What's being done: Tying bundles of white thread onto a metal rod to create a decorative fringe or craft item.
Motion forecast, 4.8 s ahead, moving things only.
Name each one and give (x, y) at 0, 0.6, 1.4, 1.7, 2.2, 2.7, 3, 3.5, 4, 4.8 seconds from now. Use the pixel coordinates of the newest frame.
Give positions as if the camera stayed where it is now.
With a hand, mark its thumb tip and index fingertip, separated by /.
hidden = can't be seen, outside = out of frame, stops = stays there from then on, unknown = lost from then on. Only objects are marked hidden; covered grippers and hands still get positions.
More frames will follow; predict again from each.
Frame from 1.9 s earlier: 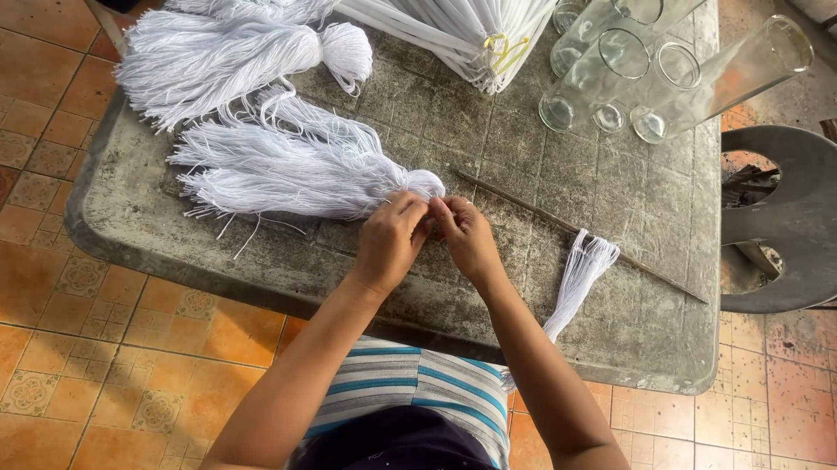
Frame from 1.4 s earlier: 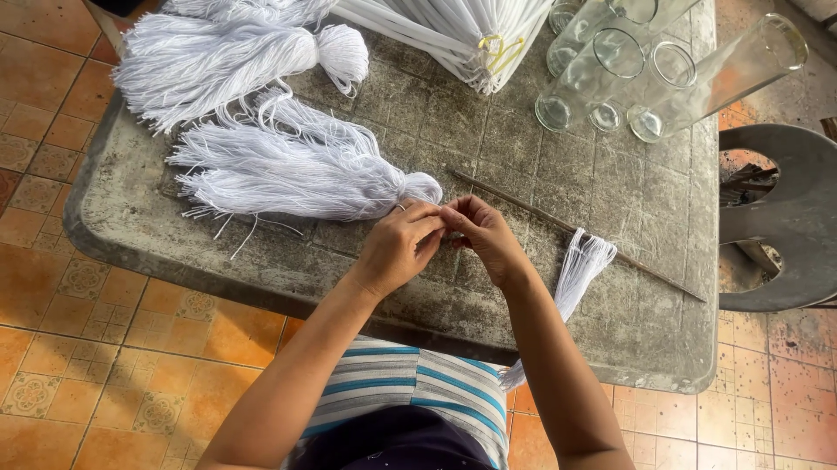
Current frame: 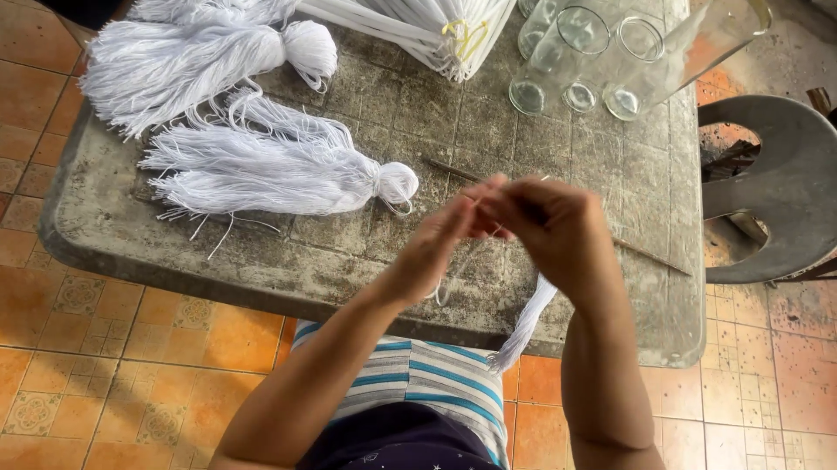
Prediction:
white thread strand: (455, 268) (481, 252) (485, 252) (457, 247) (459, 247) (460, 249) (463, 245) (464, 258) (478, 242) (451, 242)
left hand: (468, 207)/(511, 187) (451, 246)/(438, 265) (448, 243)/(447, 257) (451, 265)/(443, 267) (456, 245)/(447, 244) (457, 233)/(452, 242) (457, 257)/(449, 222) (466, 238)/(462, 244) (410, 248)/(418, 258) (434, 238)/(436, 242)
right hand: (485, 197)/(484, 215) (449, 274)/(441, 233) (448, 271)/(438, 254) (440, 251)/(428, 245) (443, 259)/(439, 265) (434, 270)/(430, 274) (452, 253)/(447, 250) (447, 265)/(445, 265) (592, 212)/(582, 216) (459, 246)/(458, 242)

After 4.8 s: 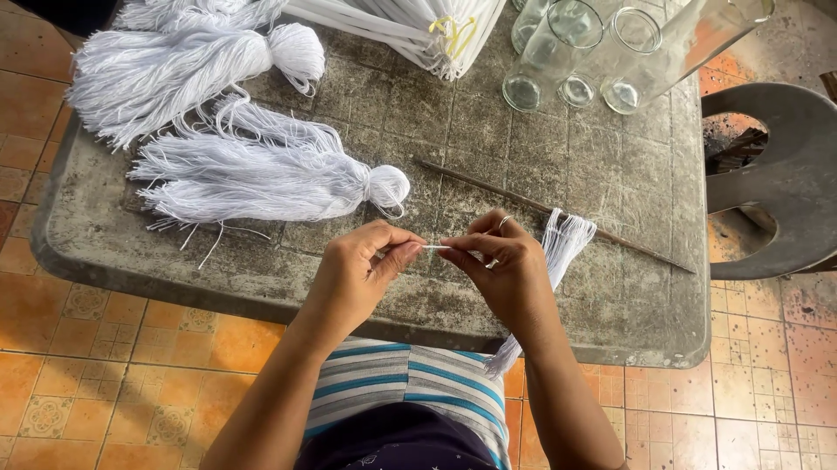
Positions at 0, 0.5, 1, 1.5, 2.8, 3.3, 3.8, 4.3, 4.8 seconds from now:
white thread strand: (437, 247) (415, 260) (415, 278) (457, 250) (440, 263) (440, 249) (433, 259) (445, 278) (442, 275)
left hand: (418, 243)/(422, 247) (437, 259)/(446, 263) (459, 261)/(461, 252) (448, 244)/(446, 241) (423, 230)/(429, 240) (421, 231)/(425, 241) (419, 236)/(414, 239) (351, 209)/(359, 201) (384, 218)/(384, 213)
right hand: (446, 250)/(444, 247) (438, 275)/(421, 269) (458, 266)/(463, 258) (455, 244)/(462, 246) (457, 248)/(445, 250) (451, 251)/(434, 243) (444, 233)/(444, 254) (438, 212)/(422, 211) (399, 210)/(402, 210)

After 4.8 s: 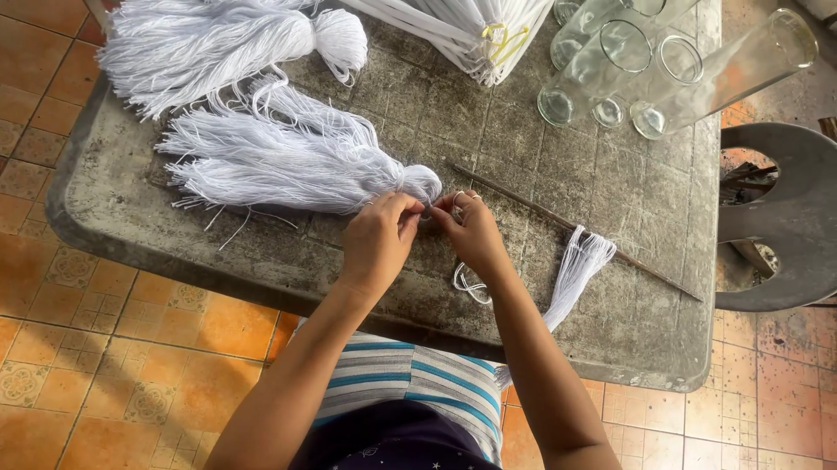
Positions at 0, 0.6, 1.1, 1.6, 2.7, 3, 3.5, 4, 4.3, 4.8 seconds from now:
white thread strand: (466, 279) (504, 258) (536, 322) (525, 296) (526, 272) (538, 275) (533, 280) (528, 285) (532, 282) hidden
white thread strand: (429, 208) (478, 204) (475, 319) (449, 321) (492, 240) (501, 247) (479, 246) (481, 261) (484, 256) (470, 257)
left hand: (417, 218)/(418, 212) (421, 212)/(425, 200) (449, 219)/(474, 194) (448, 293)/(441, 285) (418, 235)/(425, 239) (454, 251)/(461, 255) (458, 254)/(464, 275) (463, 249)/(465, 251) (478, 272)/(478, 272) (463, 277)/(466, 280)
right hand: (429, 210)/(431, 211) (536, 214)/(527, 210) (492, 270)/(491, 259) (593, 210)/(579, 226) (576, 218)/(578, 228) (443, 270)/(440, 254) (458, 255)/(448, 257) (440, 285)/(445, 275) (470, 257)/(449, 255) (479, 240)/(463, 242)

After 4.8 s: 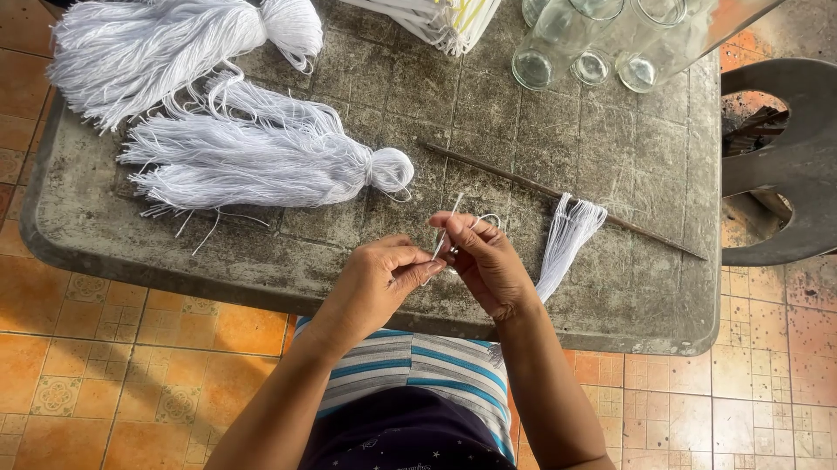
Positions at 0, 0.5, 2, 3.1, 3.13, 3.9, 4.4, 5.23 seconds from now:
white thread strand: hidden hidden (521, 256) (506, 234) (509, 231) hidden hidden hidden
white thread strand: (443, 239) (443, 261) (501, 206) (475, 218) (471, 217) (422, 227) (399, 253) (453, 248)
left hand: (435, 261)/(440, 263) (424, 248)/(426, 242) (375, 253)/(387, 240) (370, 240)/(387, 256) (363, 235)/(378, 252) (399, 237)/(405, 234) (443, 250)/(446, 243) (448, 232)/(443, 230)
right hand: (452, 221)/(438, 224) (471, 210)/(460, 211) (646, 162)/(634, 158) (628, 174)/(618, 173) (620, 178)/(611, 177) (425, 232)/(425, 225) (458, 247)/(454, 248) (451, 230)/(457, 229)

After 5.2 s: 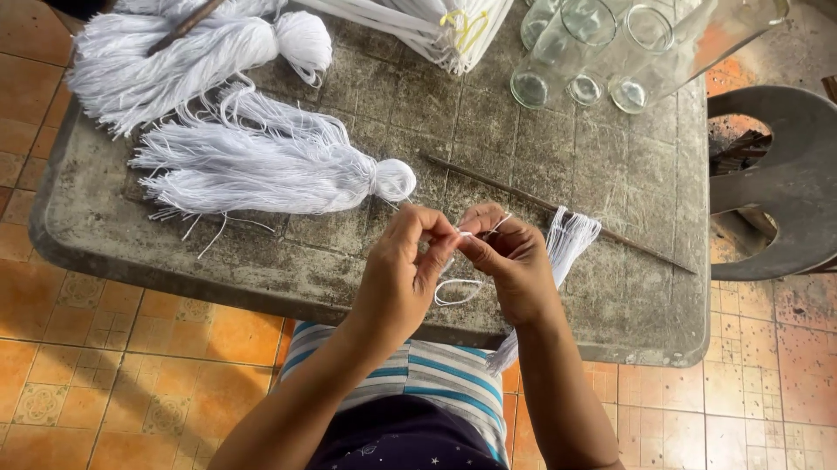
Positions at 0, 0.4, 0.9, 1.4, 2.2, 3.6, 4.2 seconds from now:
white thread strand: (458, 255) (456, 271) (446, 264) (440, 237) (444, 257) (452, 264) (421, 267)
left hand: (453, 239)/(449, 237) (454, 242)/(459, 237) (439, 234)/(440, 238) (420, 220)/(427, 229) (430, 236)/(425, 239) (436, 274)/(432, 279) (371, 202)/(384, 183)
right hand: (456, 238)/(461, 238) (468, 237)/(465, 242) (464, 229)/(456, 244) (456, 244)/(450, 245) (443, 239)/(442, 240) (488, 196)/(453, 175) (455, 217)/(448, 218)

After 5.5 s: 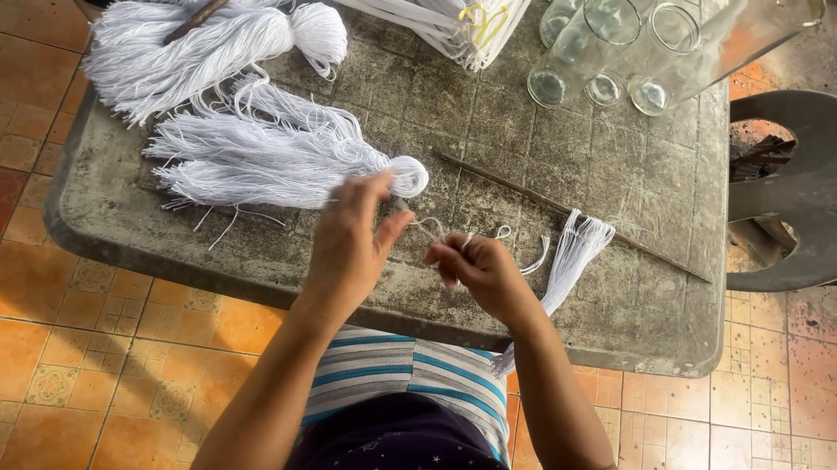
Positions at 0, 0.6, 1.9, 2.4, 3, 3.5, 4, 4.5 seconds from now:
white thread strand: (437, 228) (454, 247) (454, 245) (468, 225) (434, 226) (419, 225) (419, 239) (414, 271)
left hand: (410, 209)/(391, 177) (435, 237)/(439, 239) (449, 264)/(448, 273) (408, 244)/(412, 258) (405, 222)/(402, 227) (410, 233)/(415, 230) (433, 281)/(444, 279) (455, 253)/(458, 243)
right hand: (434, 249)/(430, 267) (436, 268)/(438, 253) (449, 250)/(440, 246) (513, 219)/(539, 196) (454, 236)/(454, 233) (425, 227)/(420, 217) (415, 243)/(407, 235) (454, 256)/(460, 247)

